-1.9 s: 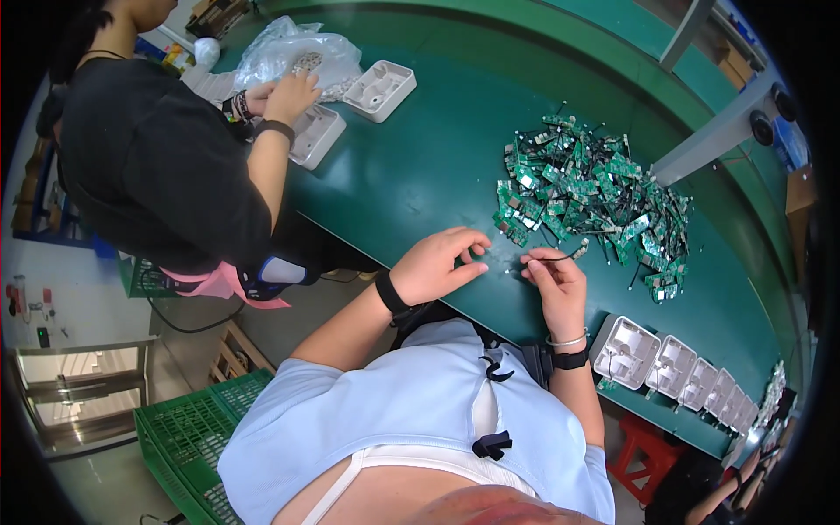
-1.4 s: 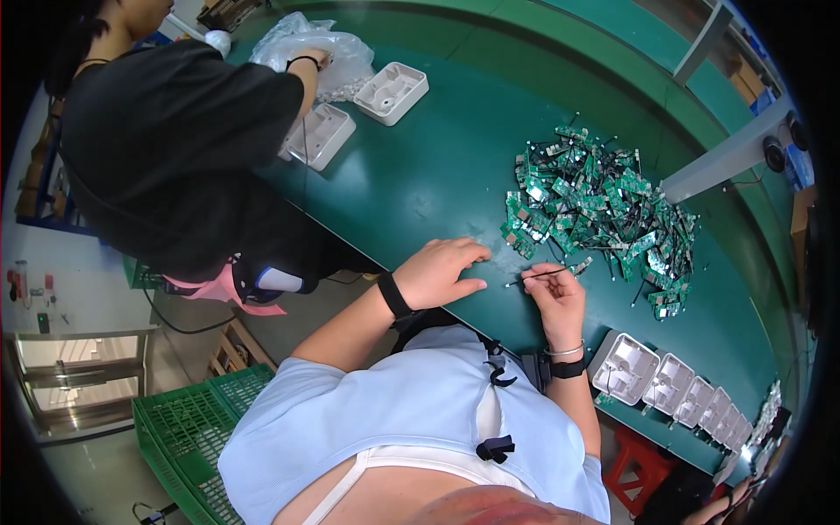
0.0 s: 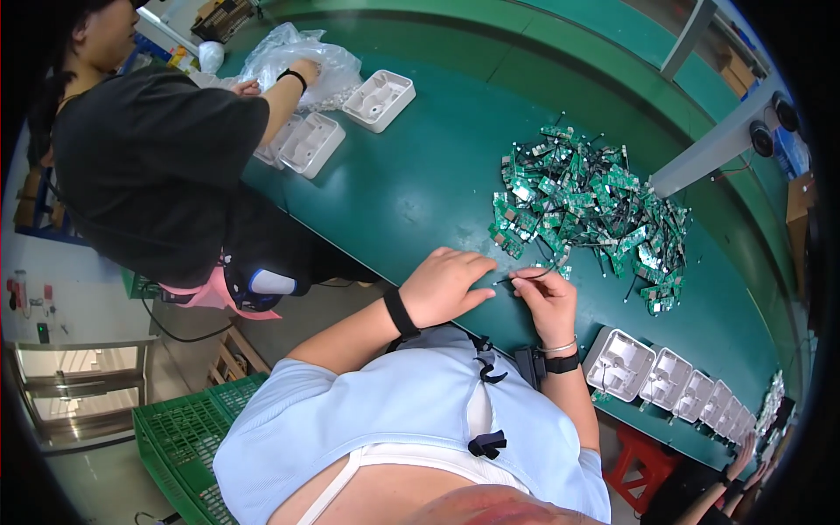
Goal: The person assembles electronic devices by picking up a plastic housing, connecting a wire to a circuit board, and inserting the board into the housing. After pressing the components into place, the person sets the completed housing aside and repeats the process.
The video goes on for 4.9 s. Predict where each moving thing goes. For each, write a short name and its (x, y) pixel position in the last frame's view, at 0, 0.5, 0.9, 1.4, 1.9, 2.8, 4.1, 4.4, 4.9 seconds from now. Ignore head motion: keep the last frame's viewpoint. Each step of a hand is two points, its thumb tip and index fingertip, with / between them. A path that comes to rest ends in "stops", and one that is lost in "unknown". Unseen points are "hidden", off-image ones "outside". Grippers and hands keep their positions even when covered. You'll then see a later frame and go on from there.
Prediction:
white plastic housing: (379, 100) (379, 100) (379, 100) hidden hidden (385, 96) (510, 313) (511, 310) (520, 335)
green circuit board with wire: (562, 272) (585, 264) (589, 252) (586, 252) (592, 258) (596, 269) (647, 288) (616, 335) (567, 326)
left hand: (487, 292)/(491, 272) (499, 266)/(498, 257) (514, 219)/(508, 213) (527, 223)/(521, 216) (559, 215)/(558, 201) (404, 135)/(384, 123) (468, 340)/(481, 334) (474, 328)/(483, 273) (489, 353)/(504, 287)
right hand: (516, 281)/(515, 275) (536, 274)/(539, 265) (557, 262)/(556, 253) (551, 262)/(551, 255) (555, 263)/(554, 256) (556, 263)/(555, 256) (621, 286)/(618, 267) (566, 336)/(570, 326) (527, 341)/(528, 335)

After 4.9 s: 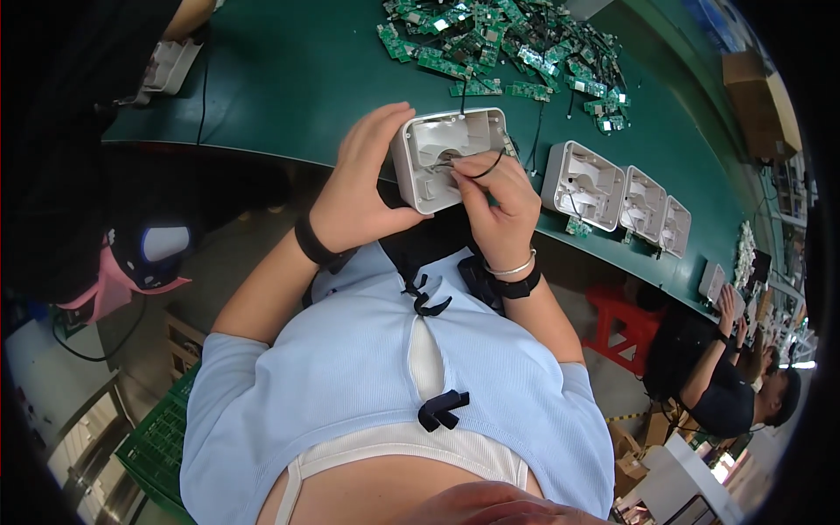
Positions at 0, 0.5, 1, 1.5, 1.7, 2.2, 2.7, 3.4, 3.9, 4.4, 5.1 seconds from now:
white plastic housing: (450, 157) (454, 162) (455, 163) (448, 158) (450, 158) (452, 153) (477, 182) (529, 175) (528, 172) (528, 170) (538, 161)
green circuit board with wire: (508, 144) (489, 143) (500, 145) (498, 173) (463, 206) (449, 213) (451, 241) (506, 225) (514, 211) (514, 206) hidden
white plastic housing with board: (643, 205) (643, 205) (643, 205) (643, 205) (643, 205) (643, 205) (643, 205) (643, 205) (639, 206) (629, 199) (610, 188)
white plastic housing with board: (675, 226) (675, 226) (675, 226) (675, 226) (675, 226) (675, 226) (675, 226) (675, 226) (669, 228) (658, 221) (629, 206)
left hand: (419, 207)/(411, 112) (429, 215)/(425, 118) (419, 212)/(416, 115) (413, 207)/(405, 112) (420, 210)/(407, 114) (420, 210)/(402, 110) (417, 225)/(425, 126) (442, 94)/(456, 89) (429, 93)/(454, 86) (439, 101)/(444, 98) (394, 80)/(396, 78)
right hand: (463, 176)/(461, 166) (451, 193)/(443, 181) (491, 172)/(501, 157) (478, 180)/(491, 163) (460, 208)/(466, 191) (448, 222)/(452, 202) (455, 240)/(452, 230) (500, 221)/(505, 217) (518, 212)/(518, 205) (526, 209)/(525, 200) (542, 203)/(542, 192)

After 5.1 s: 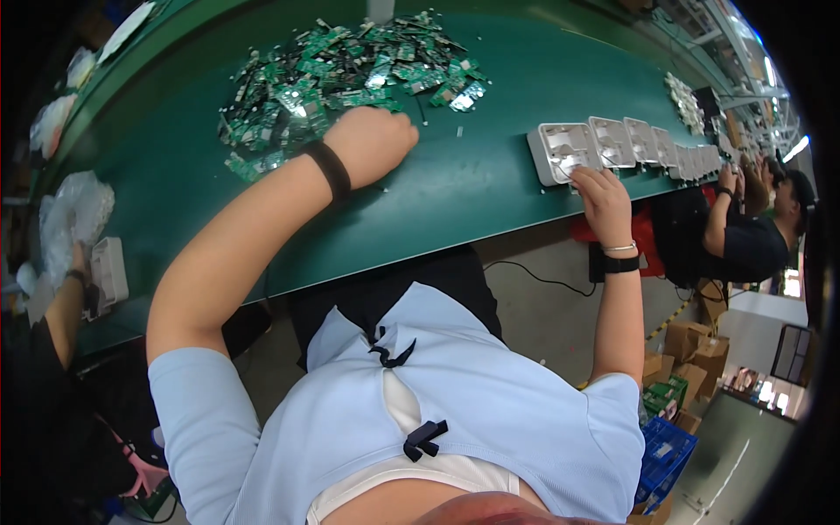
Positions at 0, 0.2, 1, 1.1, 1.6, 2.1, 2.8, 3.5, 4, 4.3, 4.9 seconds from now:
white plastic housing: hidden hidden (74, 290) (74, 290) (88, 276) (195, 288) (261, 272) (285, 262) stops
white plastic housing: hidden hidden (55, 319) (55, 319) (65, 301) (126, 289) (191, 248) stops
green circuit board with wire: hidden (369, 115) (326, 161) (370, 172) (404, 151) (384, 167) (365, 163) (335, 191) (326, 210) stops
left hand: (391, 143)/(389, 142) (362, 101)/(362, 101) (183, 249)/(146, 227) (130, 273)/(93, 276) (114, 288)/(85, 292) (237, 322)/(184, 292) (300, 343)/(220, 314) (307, 317)/(213, 280) (317, 315)/(221, 268) stops
right hand: (578, 187)/(574, 177) (575, 179)/(565, 162) (378, 162)/(346, 186) (402, 171)/(381, 173) (431, 177)/(429, 164) (418, 191)/(408, 184) (363, 194)/(353, 184) (309, 261)/(302, 255) (306, 282)/(303, 277) stops

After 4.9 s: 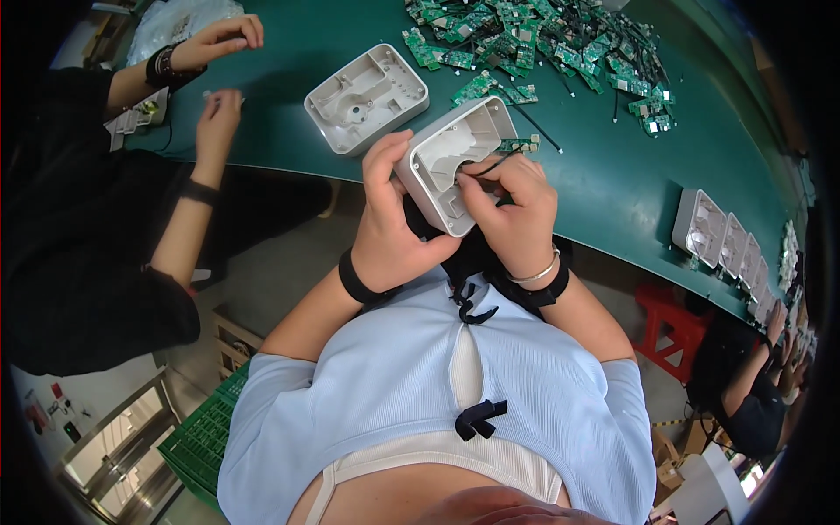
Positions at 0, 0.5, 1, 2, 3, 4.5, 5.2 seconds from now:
white plastic housing: (458, 164) (458, 165) (458, 166) (467, 160) (539, 186) (663, 196) (663, 196)
white plastic housing: (366, 98) (366, 98) (366, 98) (366, 98) (366, 98) (386, 124) (412, 129)
green circuit board with wire: (520, 144) (512, 142) (523, 152) (485, 209) (532, 245) (650, 230) (650, 230)
green circuit board with wire: (474, 88) (474, 88) (474, 88) (474, 88) (474, 88) (475, 103) (493, 107)
right hand: (466, 184)/(470, 179) (460, 187)/(465, 183) (518, 159)/(535, 142) (488, 234)/(487, 214) (538, 248)/(534, 231) (550, 149)/(550, 143) (429, 150)/(428, 142)

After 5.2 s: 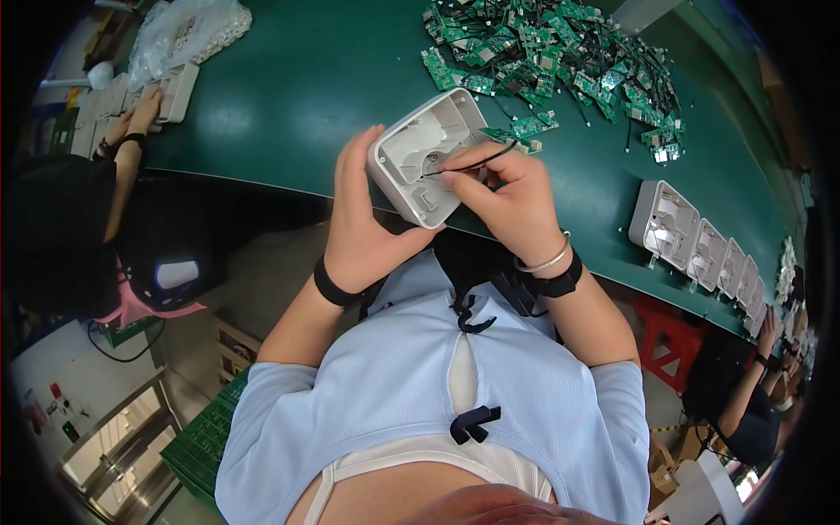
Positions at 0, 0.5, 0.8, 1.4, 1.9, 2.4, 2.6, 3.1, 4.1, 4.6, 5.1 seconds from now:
white plastic housing: (430, 156) (436, 160) (434, 162) (429, 165) (419, 166) (487, 185) (568, 187) (612, 195) (641, 198) stops
green circuit board with wire: (512, 139) (503, 137) (501, 139) (448, 232) (438, 231) (479, 248) (545, 242) (587, 238) (624, 235) stops
green circuit board with wire: (533, 125) (533, 125) (533, 125) (533, 125) (533, 125) (533, 125) (533, 125) (533, 125) (531, 153) (562, 155) (563, 154)
white plastic housing: hidden (333, 51) (333, 51) (333, 51) (333, 51) (333, 51) (333, 51) (355, 64) (450, 168) (455, 164) (461, 166)
white plastic housing: hidden (268, 56) (268, 56) (268, 56) (268, 56) (268, 56) (268, 56) (282, 63) (364, 124) stops
left hand: (429, 223)/(374, 128) (437, 226)/(383, 131) (424, 226)/(379, 132) (423, 227)/(371, 138) (418, 228)/(367, 139) (404, 211)/(364, 99) (343, 107)/(282, 47) (353, 106)/(310, 89) (430, 227)/(404, 178) (438, 223)/(412, 176) (438, 222)/(414, 181)
right hand: (448, 181)/(447, 172) (454, 187)/(452, 178) (500, 173)/(508, 156) (472, 239)/(460, 223) (445, 232)/(439, 213) (494, 244)/(484, 237) (556, 242)/(551, 234) (597, 235)/(598, 231) (548, 137)/(548, 135) (569, 168)/(566, 154) (518, 203)/(526, 187)

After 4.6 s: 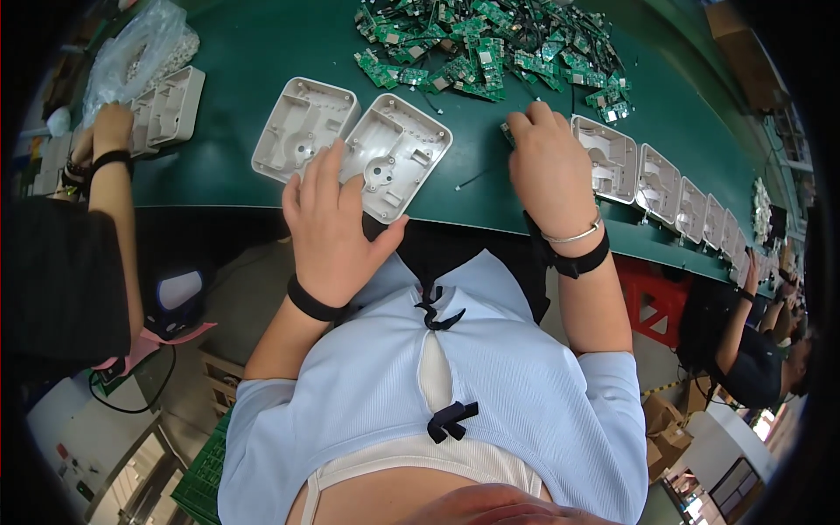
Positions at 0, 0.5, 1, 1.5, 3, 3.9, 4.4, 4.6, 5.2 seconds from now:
green circuit board with wire: (509, 130) (512, 130) (522, 121) (500, 138) (467, 142) (477, 148) (448, 185) (458, 179) (449, 219)
white plastic housing: (392, 156) (397, 156) (418, 147) (432, 147) (422, 149) (414, 144) (419, 150) (418, 152) (432, 157)
left hand: (394, 221)/(360, 178) (394, 220)/(362, 182) (398, 211)/(386, 149) (416, 210)/(383, 119) (415, 216)/(378, 124) (408, 213)/(367, 117) (412, 216)/(371, 123) (411, 218)/(371, 124) (422, 223)/(382, 126)
right hand: (521, 143)/(515, 129) (474, 188)/(480, 171) (518, 146)/(506, 134) (438, 174)/(436, 164) (424, 175)/(423, 165) (467, 167)/(484, 151) (452, 201)/(442, 172) (456, 203)/(445, 174) (463, 229)/(453, 214)

